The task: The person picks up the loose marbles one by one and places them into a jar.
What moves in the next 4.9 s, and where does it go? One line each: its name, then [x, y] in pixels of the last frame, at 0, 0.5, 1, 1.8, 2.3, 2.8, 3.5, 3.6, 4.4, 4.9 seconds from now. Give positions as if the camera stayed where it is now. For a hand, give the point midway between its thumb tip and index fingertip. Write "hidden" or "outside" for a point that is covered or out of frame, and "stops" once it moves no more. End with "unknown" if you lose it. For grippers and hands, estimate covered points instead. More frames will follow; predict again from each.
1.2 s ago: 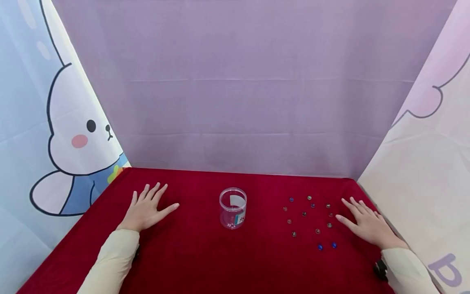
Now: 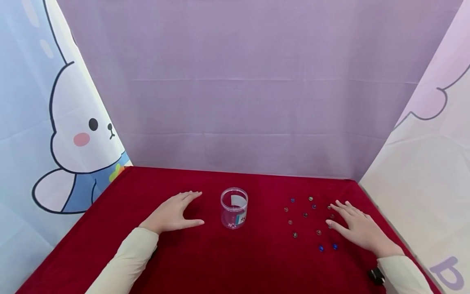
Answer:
blue glass marble: [335, 247] [335, 247] [335, 247] hidden hidden [335, 246] [335, 244] [334, 243] [328, 235] [320, 228]
left hand: [200, 208] [211, 209] [220, 206] [230, 205] stops
right hand: [328, 215] [322, 220] [319, 225] [321, 238] [326, 245] [332, 250] [333, 247] [332, 246] [325, 237] [317, 231]

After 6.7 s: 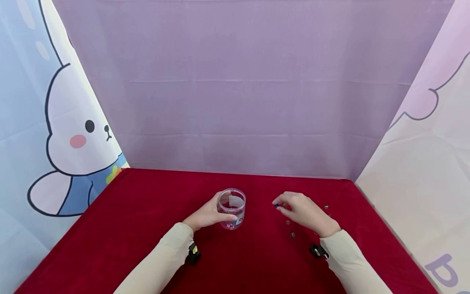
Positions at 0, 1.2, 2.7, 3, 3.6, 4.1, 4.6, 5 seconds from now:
blue glass marble: [277, 206] [252, 195] [235, 195] hidden hidden hidden hidden hidden
right hand: [276, 209] [250, 199] [236, 197] [236, 198] [240, 199] [246, 202] [258, 206] [269, 211]

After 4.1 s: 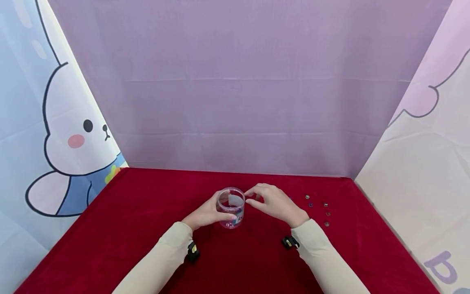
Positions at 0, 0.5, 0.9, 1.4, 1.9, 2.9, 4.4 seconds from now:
right hand: [246, 201] [257, 205] [269, 210] [281, 215] [288, 222] [290, 234] [291, 235]

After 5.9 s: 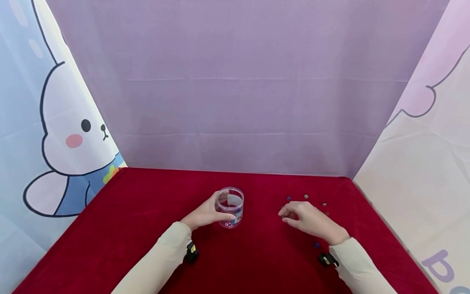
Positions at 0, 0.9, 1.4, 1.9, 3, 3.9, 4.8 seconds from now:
greenish glass marble: [282, 217] [266, 208] [257, 205] [249, 202] [236, 197] hidden hidden
right hand: [282, 220] [264, 211] [255, 209] [247, 205] [235, 199] [238, 200] [251, 205]

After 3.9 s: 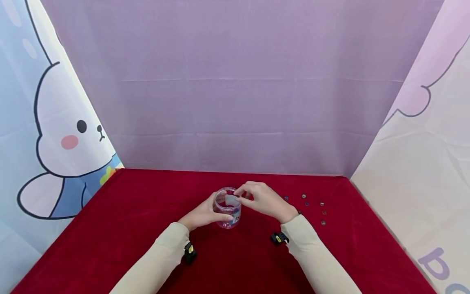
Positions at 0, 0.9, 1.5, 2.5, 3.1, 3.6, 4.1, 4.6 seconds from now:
right hand: [236, 200] [249, 205] [264, 209] [291, 213] [303, 222] [307, 234] [309, 245] [310, 249]

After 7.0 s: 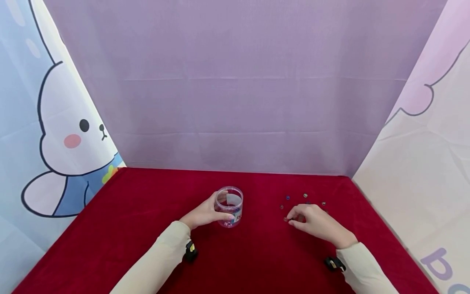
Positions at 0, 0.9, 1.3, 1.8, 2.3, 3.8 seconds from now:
right hand: [289, 223] [271, 215] [263, 208] [253, 203] [244, 200] [233, 201]

